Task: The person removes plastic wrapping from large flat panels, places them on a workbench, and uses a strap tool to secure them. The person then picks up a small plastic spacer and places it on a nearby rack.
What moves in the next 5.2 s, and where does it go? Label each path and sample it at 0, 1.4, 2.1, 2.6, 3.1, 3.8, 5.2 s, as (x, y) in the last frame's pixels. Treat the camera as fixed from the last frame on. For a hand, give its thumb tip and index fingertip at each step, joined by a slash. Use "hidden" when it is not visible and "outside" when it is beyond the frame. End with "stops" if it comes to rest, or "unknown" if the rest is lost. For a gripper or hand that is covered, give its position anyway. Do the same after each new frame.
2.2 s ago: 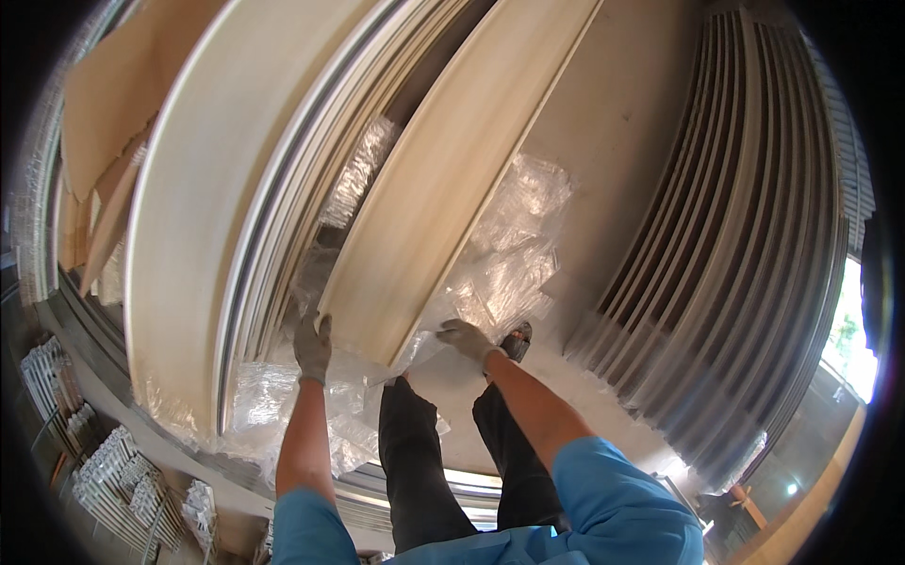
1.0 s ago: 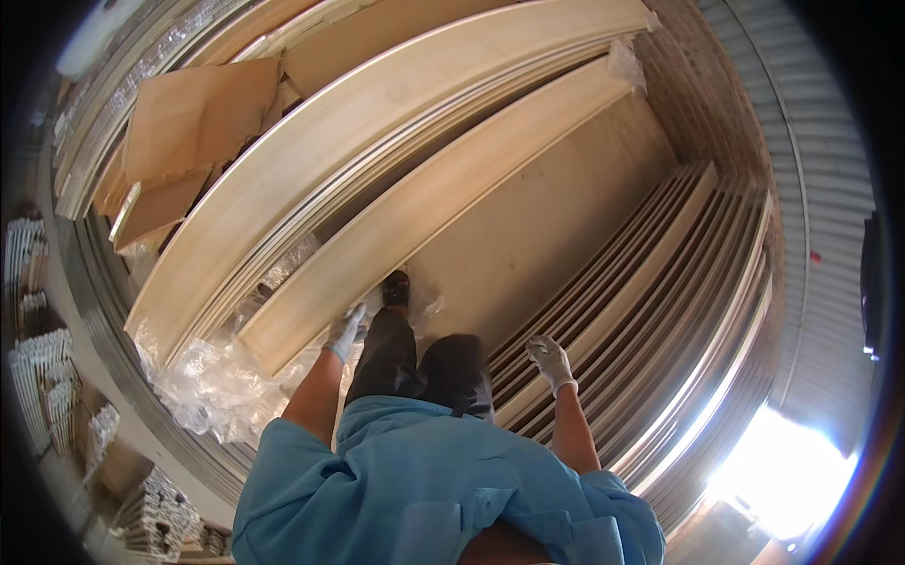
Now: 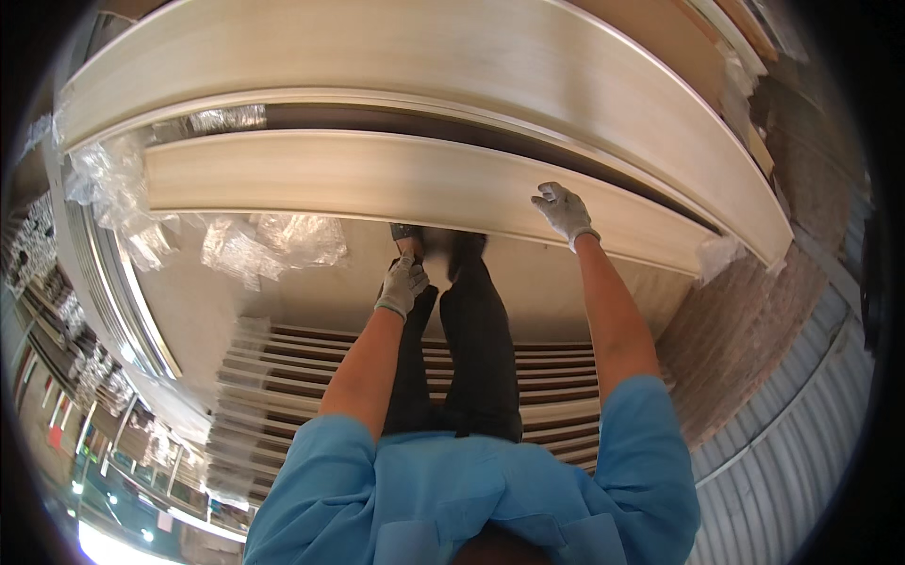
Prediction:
long brown and beige panel: (438, 181) (322, 338) (227, 295) (137, 375) (107, 368) (117, 405) (180, 478)
left hand: (407, 249)/(412, 259) (353, 292)/(387, 250) (276, 420)/(289, 354) (197, 485)/(187, 441) (138, 447)/(130, 409) (137, 436)/(129, 418) (192, 492)/(189, 479)
right hand: (533, 199)/(542, 188) (509, 412)/(520, 375) (609, 248)/(613, 226) (487, 313)/(520, 236) (71, 278)/(90, 211) (43, 358)/(41, 340) (126, 462)/(118, 447)

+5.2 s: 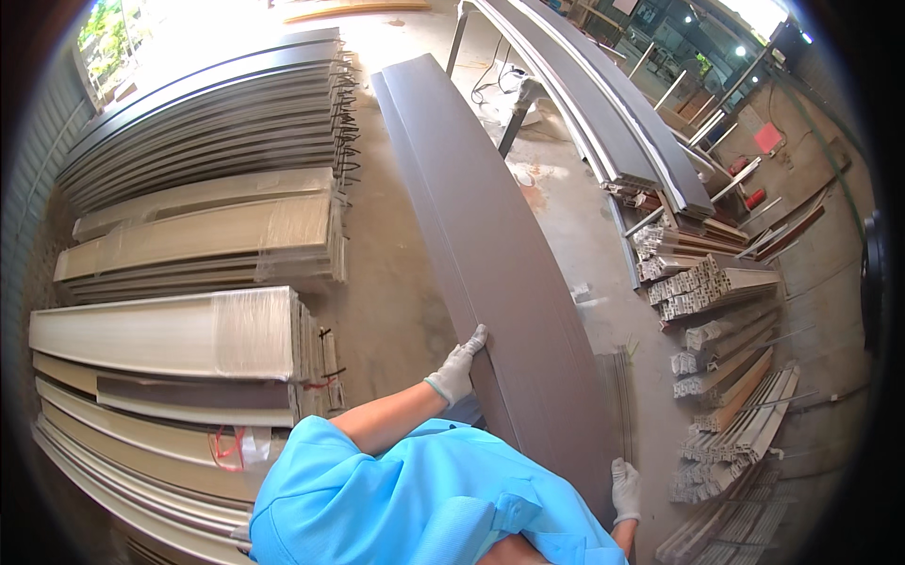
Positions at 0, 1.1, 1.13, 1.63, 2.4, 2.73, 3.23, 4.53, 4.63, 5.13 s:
long brown and beige panel: (523, 325) (481, 238) (480, 235) (485, 198) (537, 112) (551, 106) (557, 107) (547, 110) (542, 104) (616, 149)
left hand: (484, 327)/(489, 337) (433, 129)/(440, 138) (433, 126)/(440, 135) (436, 84)/(443, 93) (470, 20)/(473, 29) (497, 20)/(499, 27) (504, 18)/(507, 25) (495, 12)/(494, 20) (493, 10)/(493, 18) (486, 13)/(484, 22)
right hand: (617, 458)/(616, 473) (528, 172)/(560, 195) (527, 164)/(558, 188) (511, 86)/(541, 108) (536, 36)/(563, 51) (566, 54)/(585, 70) (568, 51)/(579, 67) (563, 44)/(570, 53) (559, 41)/(566, 50) outside/(533, 4)

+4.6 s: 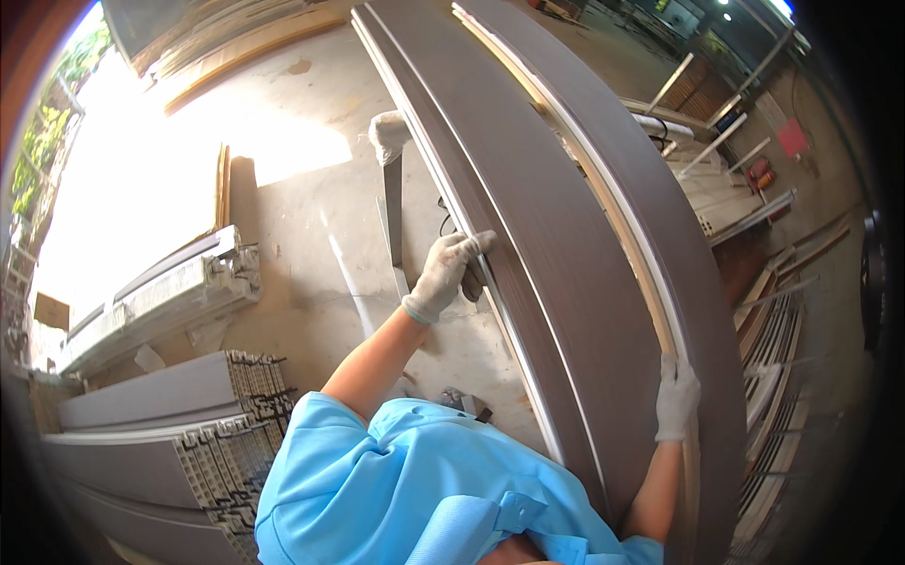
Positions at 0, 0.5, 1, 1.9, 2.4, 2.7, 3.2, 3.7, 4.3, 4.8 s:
long brown and beige panel: (573, 297) (673, 483) stops
left hand: (488, 235)/(490, 254) (469, 271)/(465, 289) (474, 404)/(481, 402) outside outside outside outside outside outside outside
right hand: (666, 353)/(671, 371) (654, 446)/(669, 395) outside outside (361, 543)/(354, 536) (361, 520)/(354, 514) outside/(341, 559) outside outside outside

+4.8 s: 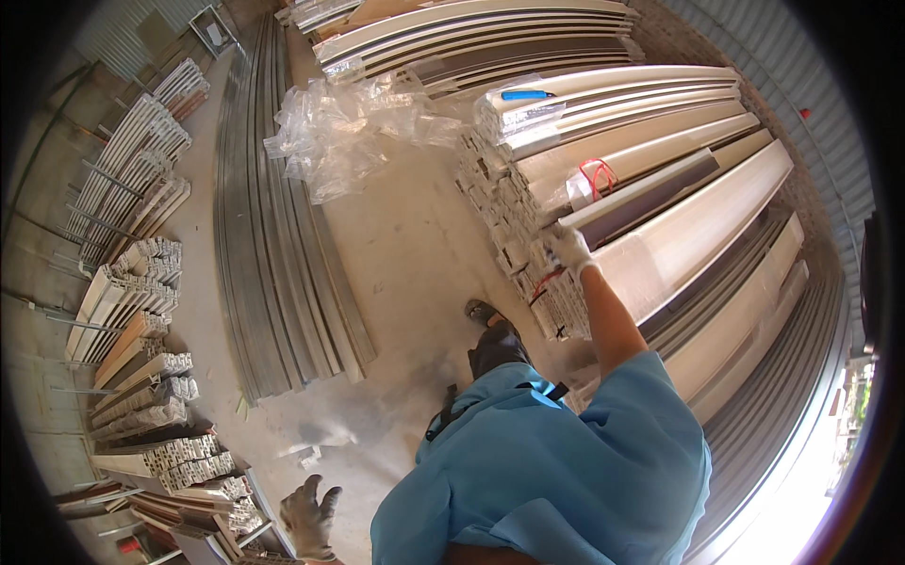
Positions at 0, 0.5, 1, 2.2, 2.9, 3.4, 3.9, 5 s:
blue utility knife: (526, 95) (526, 95) (518, 105) (503, 558) outside outside hidden hidden
left hand: (340, 492)/(317, 480) (424, 405)/(405, 406) (460, 435)/(453, 441) (502, 562)/(463, 554) outside outside outside outside
right hand: (543, 235)/(543, 238) (525, 117)/(527, 106) (528, 109)/(527, 107) (479, 527)/(481, 528) outside outside outside outside

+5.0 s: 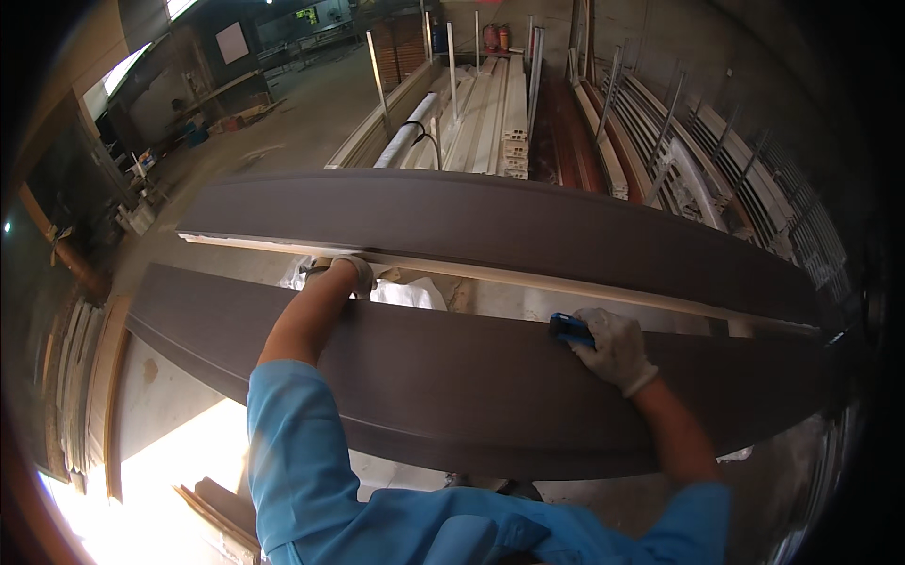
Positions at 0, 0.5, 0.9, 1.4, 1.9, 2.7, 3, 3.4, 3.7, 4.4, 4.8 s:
blue utility knife: (573, 331) (576, 318) (628, 294) (677, 275) (613, 316) (627, 310) (635, 299) (633, 277) (752, 396) (807, 483) (808, 469)
black rubber strip: hidden (321, 272) (560, 286) (494, 242) (445, 309) (453, 311) (545, 297) (602, 297) (722, 394) (788, 429) (801, 410)
left hand: (356, 300)/(370, 285) (386, 306)/(383, 300) (563, 306)/(565, 297) (452, 248)/(448, 237) (556, 310)/(551, 301) (550, 308)/(555, 297) (532, 299)/(535, 291) (574, 301)/(587, 288) (716, 394)/(731, 395) (791, 438)/(792, 433) (802, 415)/(802, 413)
right hand: (573, 342)/(578, 317) (571, 327)/(581, 305) (597, 302)/(620, 274) (663, 286)/(678, 277) (609, 328)/(615, 302) (613, 330)/(625, 309) (627, 320)/(637, 302) (648, 297)/(655, 295) (754, 405)/(759, 398) (815, 471)/(807, 465) (813, 464)/(806, 452)

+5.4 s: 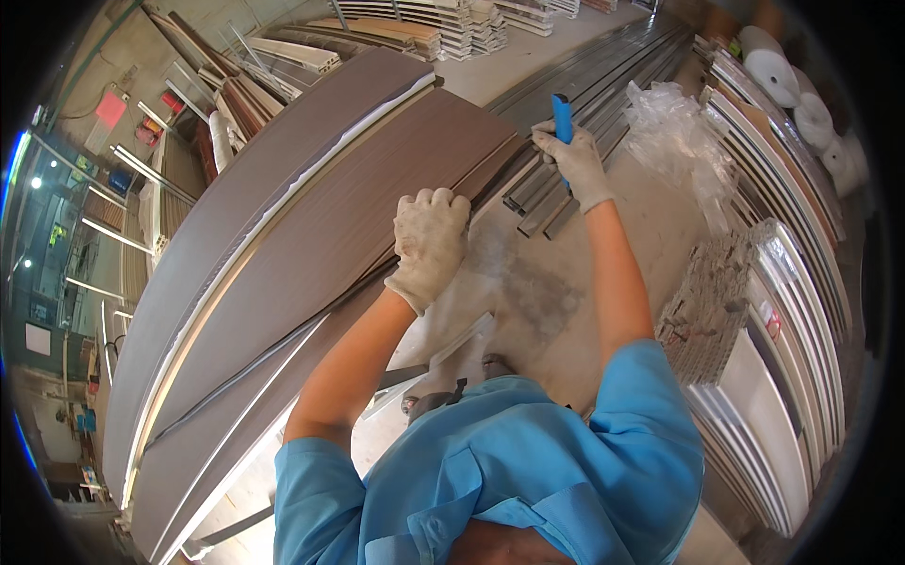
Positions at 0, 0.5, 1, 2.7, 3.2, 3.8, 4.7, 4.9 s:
blue utility knife: (563, 127) (554, 121) (550, 127) (536, 136) (485, 187) (491, 206) (495, 170) (407, 256)
black rubber strip: (379, 268) (381, 250) (293, 319) (311, 334) (327, 350) (271, 377) (244, 423) (247, 424)
left hand: (462, 217)/(459, 216) (466, 189)/(460, 188) (503, 152)/(505, 126) (303, 349)/(297, 343) (323, 368)/(315, 365) (254, 394)/(253, 394) (238, 445)/(231, 442) (247, 440)/(243, 436)
right hand: (535, 132)/(534, 132) (527, 127)/(526, 121) (525, 129)/(522, 124) (536, 140)/(550, 141) (483, 194)/(502, 195) (486, 210)/(505, 206) (496, 176)/(512, 170) (407, 265)/(428, 260)

